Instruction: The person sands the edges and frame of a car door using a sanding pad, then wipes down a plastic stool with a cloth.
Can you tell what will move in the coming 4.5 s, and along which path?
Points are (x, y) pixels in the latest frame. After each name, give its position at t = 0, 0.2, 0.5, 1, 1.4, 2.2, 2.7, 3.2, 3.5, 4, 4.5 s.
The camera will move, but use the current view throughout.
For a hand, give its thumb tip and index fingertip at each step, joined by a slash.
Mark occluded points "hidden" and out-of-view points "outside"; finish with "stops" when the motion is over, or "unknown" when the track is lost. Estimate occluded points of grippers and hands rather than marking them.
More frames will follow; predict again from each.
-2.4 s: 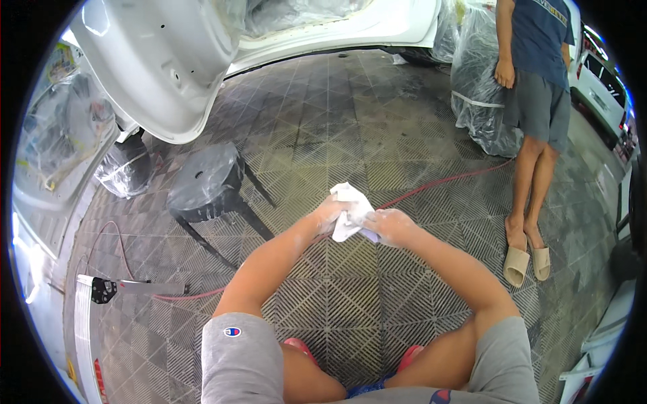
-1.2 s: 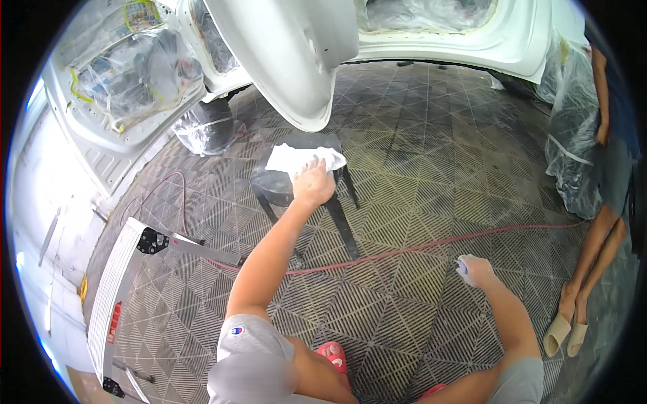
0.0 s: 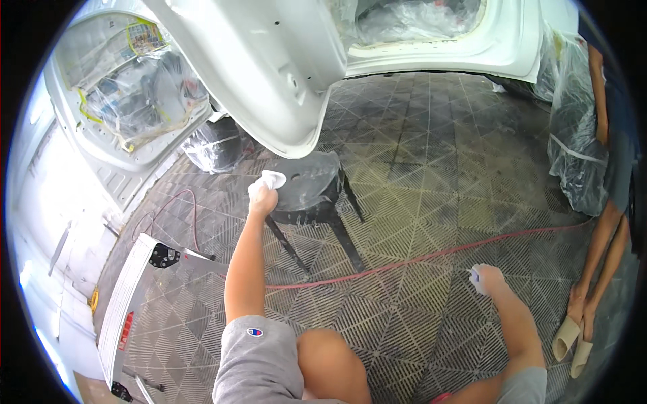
white cloth: (267, 183) (255, 197) (297, 194) (283, 199) (269, 180) (332, 149) (330, 166) (300, 197) (271, 194) (263, 196) (268, 178)
purple sanding pad: (475, 278) (468, 277) (467, 274) (477, 280) (472, 285) (470, 292) (471, 277) (474, 273) (469, 275) (472, 275) (468, 282)
left hand: (269, 190)/(269, 184) (278, 202)/(274, 194) (314, 210)/(307, 195) (293, 221)/(284, 198) (268, 195)/(259, 181) (331, 160)/(319, 147) (339, 178)/(335, 163) (304, 220)/(303, 198) (270, 209)/(261, 194) (262, 211)/(253, 198) (265, 188)/(261, 191)
right hand: (472, 279)/(477, 277) (469, 279)/(475, 277) (466, 277)/(470, 275) (472, 281)/(478, 279) (471, 286)/(476, 285) (468, 292)/(473, 291) (469, 277)/(475, 278) (471, 274)/(476, 273) (466, 275)/(471, 274) (470, 276)/(474, 274) (467, 281)/(472, 281)

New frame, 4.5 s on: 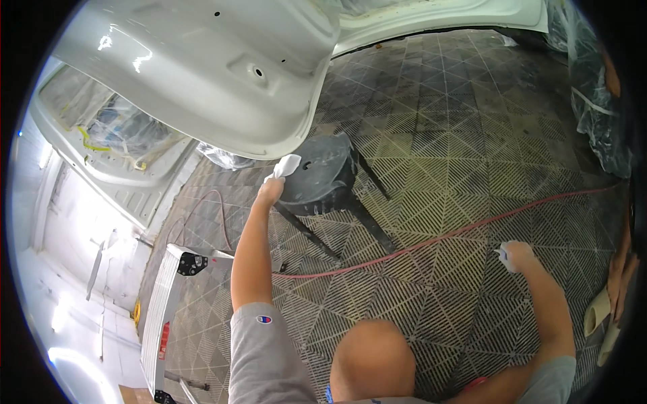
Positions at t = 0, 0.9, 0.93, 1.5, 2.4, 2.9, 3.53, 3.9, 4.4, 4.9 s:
white cloth: (284, 168) (329, 139) (331, 139) (318, 185) (283, 177) (295, 191) (291, 194) (291, 163) (316, 141) (334, 143)
left hand: (283, 178)/(280, 181) (345, 144)/(331, 132) (347, 145)/(334, 132) (333, 202)/(331, 179) (287, 188)/(271, 178) (311, 203)/(298, 188) (306, 203)/(287, 190) (291, 175)/(279, 166) (329, 140)/(316, 131) (354, 145)/(341, 131)

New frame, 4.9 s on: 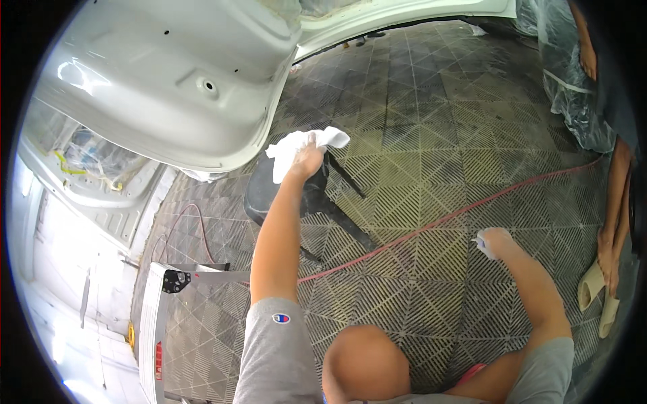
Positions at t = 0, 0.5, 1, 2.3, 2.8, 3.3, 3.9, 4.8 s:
white cloth: (301, 147) (299, 184) (250, 197) (275, 169) (275, 180) (269, 175) (277, 190) (322, 227)
purple sanding pad: (482, 243) (483, 233) (482, 237) (471, 234) (470, 229) (471, 230) (473, 227) (487, 234)
left hand: (321, 147)/(307, 134) (317, 196)/(309, 174) (257, 207)/(246, 194) (297, 172)/(281, 156) (296, 187)/(284, 168) (288, 177)/(279, 173) (294, 204)/(282, 187) (285, 207)/(293, 200)
right hand: (478, 243)/(484, 243) (481, 231)/(487, 231) (483, 239)/(488, 237) (476, 236)/(475, 233) (473, 230)/(473, 230) (473, 231)/(475, 229) (476, 229)/(477, 227) (483, 236)/(488, 232)

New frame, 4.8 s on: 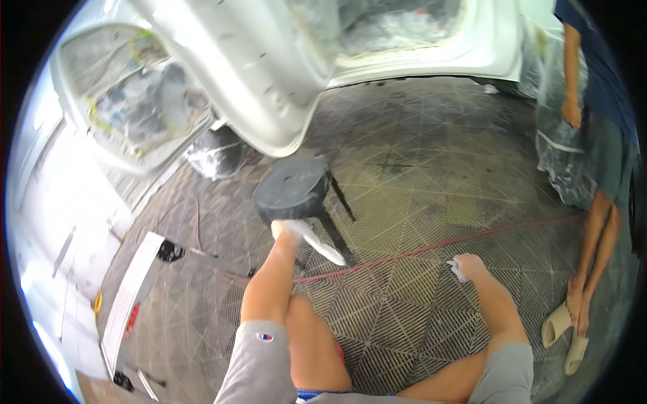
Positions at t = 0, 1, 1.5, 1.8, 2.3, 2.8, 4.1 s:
white cloth: (312, 240) (300, 219) (327, 212) (349, 234) (380, 302) hidden (276, 390)
purple sanding pad: (457, 269) (451, 276) (455, 272) (470, 276) hidden hidden (451, 372)
dark gray plastic stool: (293, 189) (303, 186) (360, 184) (437, 210) (449, 305) (429, 326) (420, 388)
left hand: (284, 216)/(292, 211) (279, 213)/(292, 200) (308, 196)/(328, 190) (346, 205)/(370, 193) (395, 278)/(418, 286) (374, 302)/(389, 304) (279, 361)/(276, 370)
right hand: (453, 269)/(458, 267) (449, 279)/(452, 276) (453, 275)/(457, 272) (467, 275)/(471, 274) (486, 292)/(488, 290) (484, 294)/(486, 292) (450, 370)/(448, 374)

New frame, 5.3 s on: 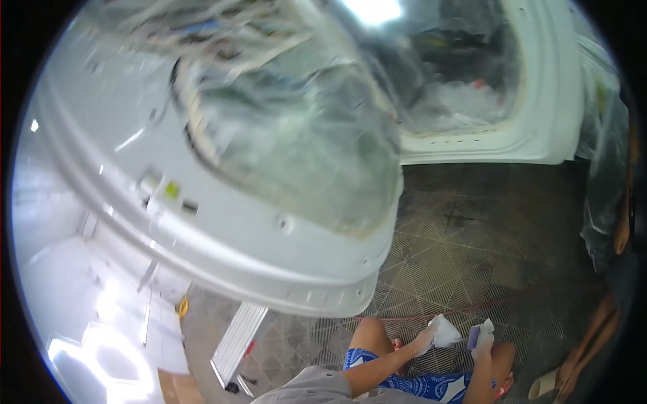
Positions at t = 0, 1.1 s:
white cloth: (444, 331) (270, 346)
purple sanding pad: (475, 336) (434, 352)
left hand: (435, 316)/(445, 317) (249, 343)/(250, 339)
right hand: (483, 323)/(479, 323) (432, 347)/(446, 350)

